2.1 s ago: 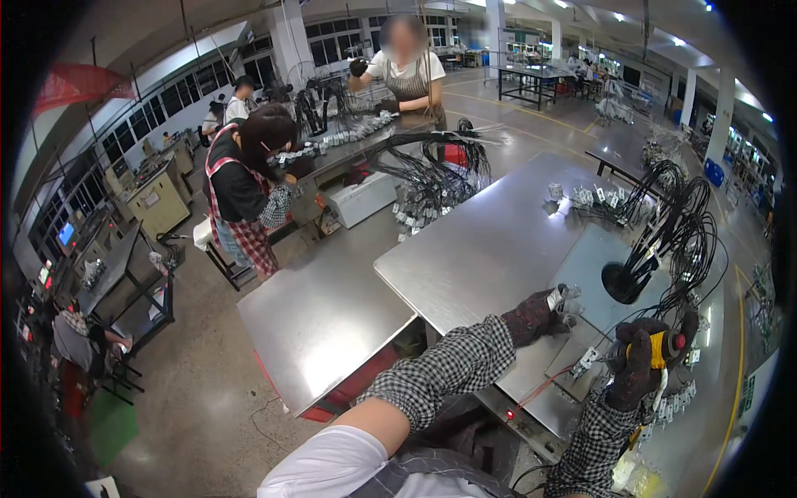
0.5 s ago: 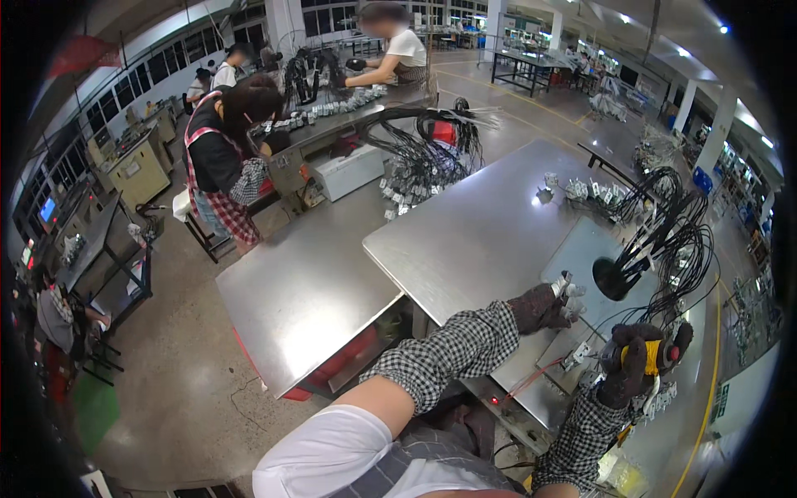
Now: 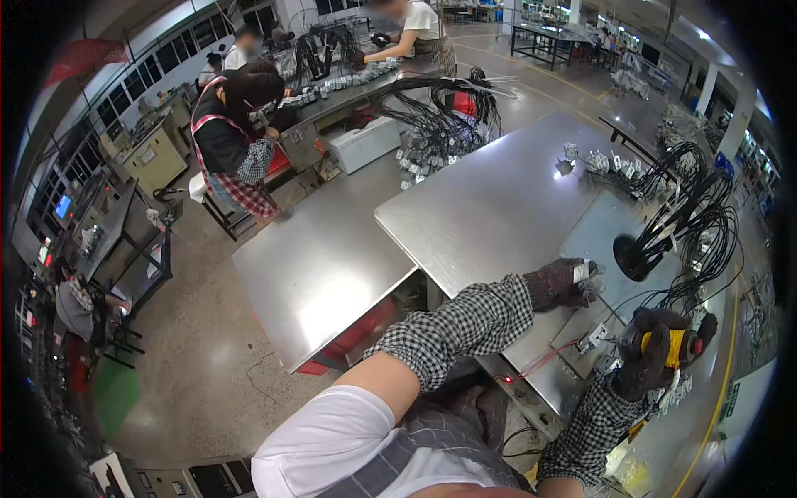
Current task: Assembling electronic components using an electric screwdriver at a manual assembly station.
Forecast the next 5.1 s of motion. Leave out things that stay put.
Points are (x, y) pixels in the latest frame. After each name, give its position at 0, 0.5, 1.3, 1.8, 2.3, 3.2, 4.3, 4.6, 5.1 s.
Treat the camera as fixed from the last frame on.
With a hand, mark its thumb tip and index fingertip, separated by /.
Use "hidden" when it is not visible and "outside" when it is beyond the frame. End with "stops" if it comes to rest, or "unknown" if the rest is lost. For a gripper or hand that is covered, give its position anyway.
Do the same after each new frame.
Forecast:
yellow electric screwdriver: (673, 347) (690, 374) outside hidden (749, 359) (655, 224) hidden hidden (647, 354)
bundle of thermostats with black tubes: (691, 305) (691, 305) (657, 329) (666, 358) (571, 262) (384, 201) (379, 122) (417, 133) (446, 125)
left hand: (594, 264)/(600, 270) (574, 349)/(602, 317) (711, 255)/(714, 262) (771, 239)/(772, 252) unknown
right hand: (678, 334)/(672, 306) (702, 365)/(723, 353) unknown

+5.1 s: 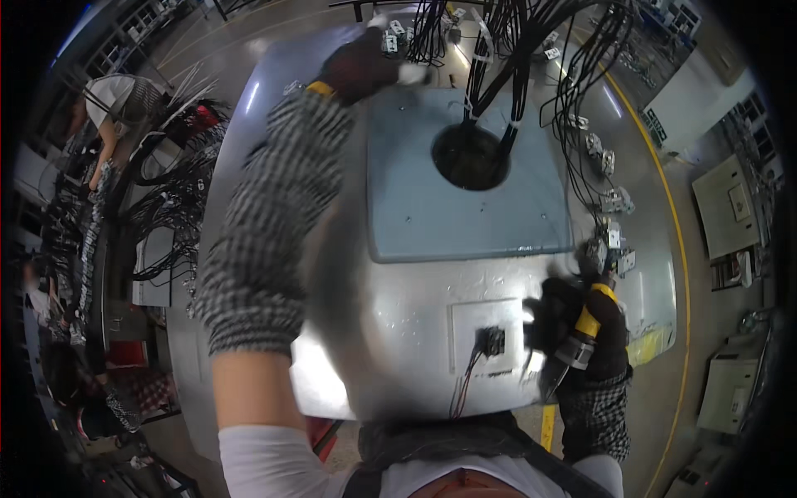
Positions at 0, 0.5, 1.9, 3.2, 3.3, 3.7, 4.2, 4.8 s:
yellow electric screwdriver: (588, 324) (616, 303) (581, 267) (557, 282) (555, 272) (536, 273) (636, 341) (608, 374)
bundle of thermostats with black tubes: (405, 37) (356, 83) (357, 273) stops
white and metal thermostat: hidden hidden (436, 382) (474, 357) (476, 358) (476, 362) (491, 334) (494, 342)
left hand: (424, 79)/(388, 22) (397, 63)/(393, 64) (434, 383)/(432, 337) (475, 375)/(477, 311) (475, 377)/(475, 311) (474, 377)/(477, 320) (488, 368)/(489, 317) (483, 361)/(503, 323)
right hand: (602, 291)/(585, 266) (636, 271)/(615, 260) (598, 232)/(584, 212) (612, 256)/(612, 196) (598, 243)/(599, 192) (575, 247)/(578, 189) (658, 341)/(702, 306) (591, 385)/(655, 326)

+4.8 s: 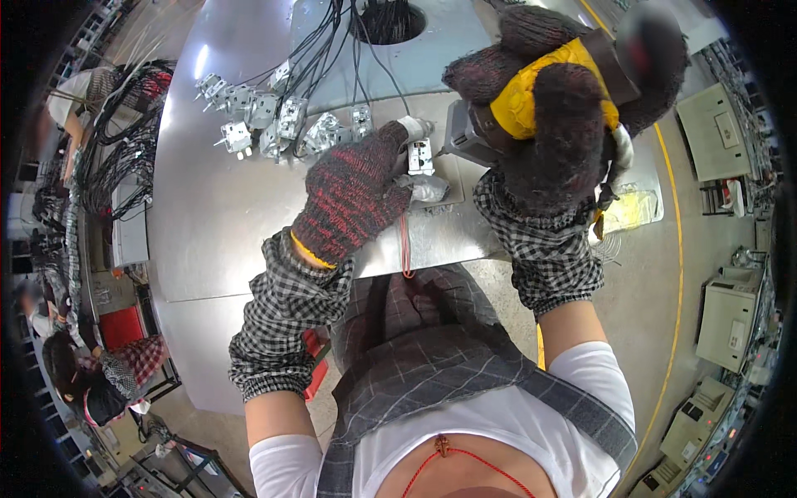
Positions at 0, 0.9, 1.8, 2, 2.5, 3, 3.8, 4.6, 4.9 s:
yellow electric screwdriver: (538, 100) (513, 105) (580, 50) (497, 37) (440, 50) (513, 37) (527, 46) (515, 97) (509, 86)
white and metal thermostat: (421, 157) (481, 157) stops
white and metal thermostat: (361, 121) (345, 134) (434, 155) (406, 167) (402, 173) (420, 157) (408, 155) (418, 156) (418, 156)
white and metal thermostat: (323, 132) (323, 132) (323, 132) (323, 132) (323, 132) (323, 132) (323, 132) (354, 156) (361, 165)
left hand: (412, 180)/(420, 124) (357, 146)/(332, 121) (437, 185)/(426, 121) (412, 189)/(404, 119) (391, 178)/(390, 112) (429, 186)/(415, 117) (420, 188)/(404, 123) (366, 179)/(359, 106) (353, 186)/(359, 136)
right hand: (514, 107)/(574, 34) (491, 97)/(576, 20) (615, 17)/outside outside (452, 3)/outside outside outside (504, 101)/(491, 46) (517, 90)/(504, 53)

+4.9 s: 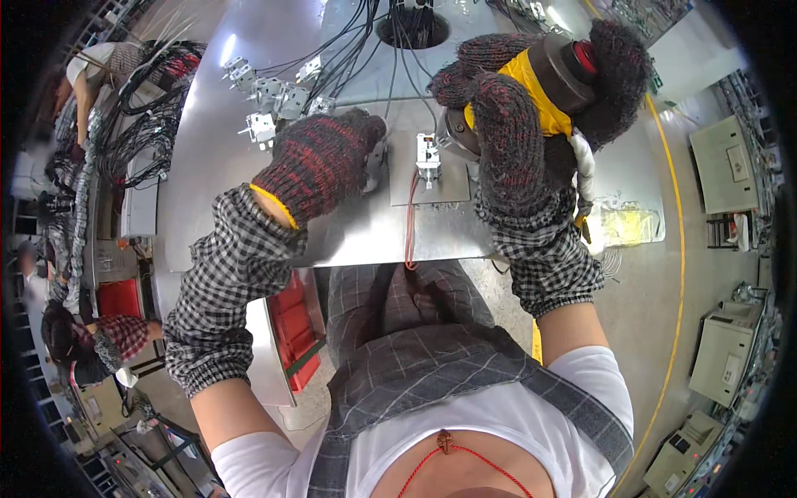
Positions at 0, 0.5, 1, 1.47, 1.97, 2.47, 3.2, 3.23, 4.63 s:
yellow electric screwdriver: (519, 95) (522, 97) (529, 90) (493, 52) (503, 54) (537, 83) (523, 93) (523, 94) (485, 53)
white and metal thermostat: (375, 156) (402, 166) (389, 193) (441, 169) (433, 162) (432, 150) (458, 167) stops
white and metal thermostat: hidden (354, 134) (354, 134) (354, 134) (354, 134) (354, 134) (374, 141) (374, 143) (421, 170)
left hand: (365, 176)/(376, 130) (418, 192)/(412, 149) (419, 221)/(403, 165) (450, 197)/(437, 115) (440, 193)/(433, 124) (434, 175)/(424, 126) (370, 152)/(352, 131) (373, 157)/(352, 135) (430, 200)/(418, 120)
right hand: (526, 98)/(517, 64) (505, 82)/(584, 29) (511, 76)/(535, 26) (514, 5)/outside (529, 11)/(538, 2) (555, 41)/(604, 8) (487, 83)/(496, 35) (491, 85)/(499, 37) (506, 6)/outside

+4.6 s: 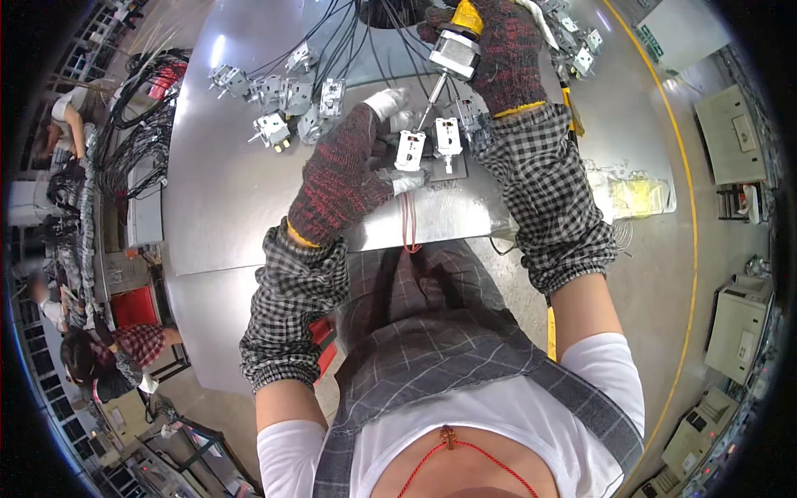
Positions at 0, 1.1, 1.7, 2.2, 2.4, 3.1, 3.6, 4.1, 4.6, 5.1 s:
yellow electric screwdriver: (466, 24) (517, 53) (526, 73) (518, 83) (508, 79) (520, 68) (466, 21) (475, 26) (521, 53) (521, 65)
white and metal thermostat: (410, 151) (419, 136) stops
white and metal thermostat: (331, 97) (331, 97) (331, 97) (346, 96) (340, 101) (376, 157) (406, 149) (394, 142) (417, 132) (421, 131)
left hand: (424, 181)/(404, 100) (431, 165)/(410, 111) (434, 165)/(412, 112) (361, 124)/(348, 67) (359, 122)/(347, 89) (412, 184)/(394, 125) (424, 176)/(404, 106) (414, 174)/(399, 105) (443, 164)/(416, 109) (443, 163)/(408, 120)
right hand: outside (500, 51)/(501, 12) (490, 81)/(487, 13) (558, 68)/(495, 17) (603, 96)/(520, 16) (570, 29)/(538, 11) outside outside (517, 18)/outside (515, 70)/(499, 42)

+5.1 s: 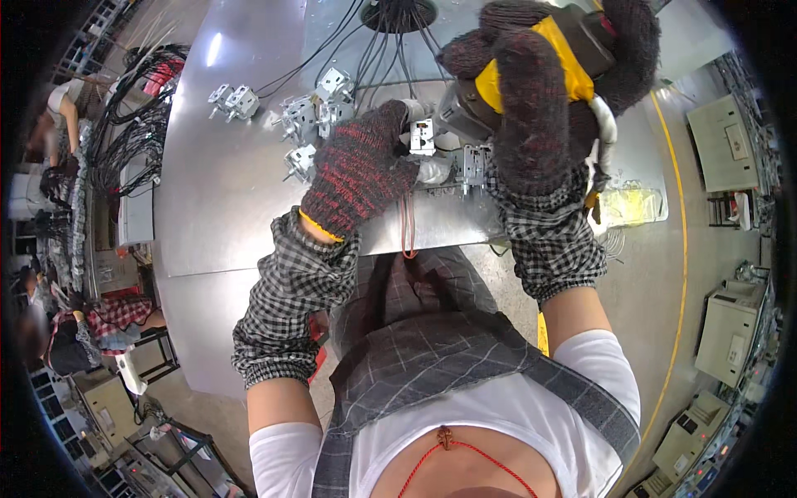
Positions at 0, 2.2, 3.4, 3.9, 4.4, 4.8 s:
yellow electric screwdriver: (523, 75) (564, 51) (525, 55) (508, 63) (507, 71) (513, 70)
white and metal thermostat: (335, 117) (438, 155) (414, 139) stops
white and metal thermostat: hidden hidden hidden (377, 125) (358, 139) (394, 158)
left hand: (442, 169)/(409, 125) (450, 184)/(434, 119) (426, 167)/(411, 115) (401, 161)/(389, 86) (387, 162)/(379, 120) (401, 185)/(395, 122)
right hand: (518, 80)/(502, 50) (595, 23)/outside (532, 40)/(563, 2) (531, 60)/(508, 36) (511, 52)/(500, 26) (532, 50)/(521, 24)

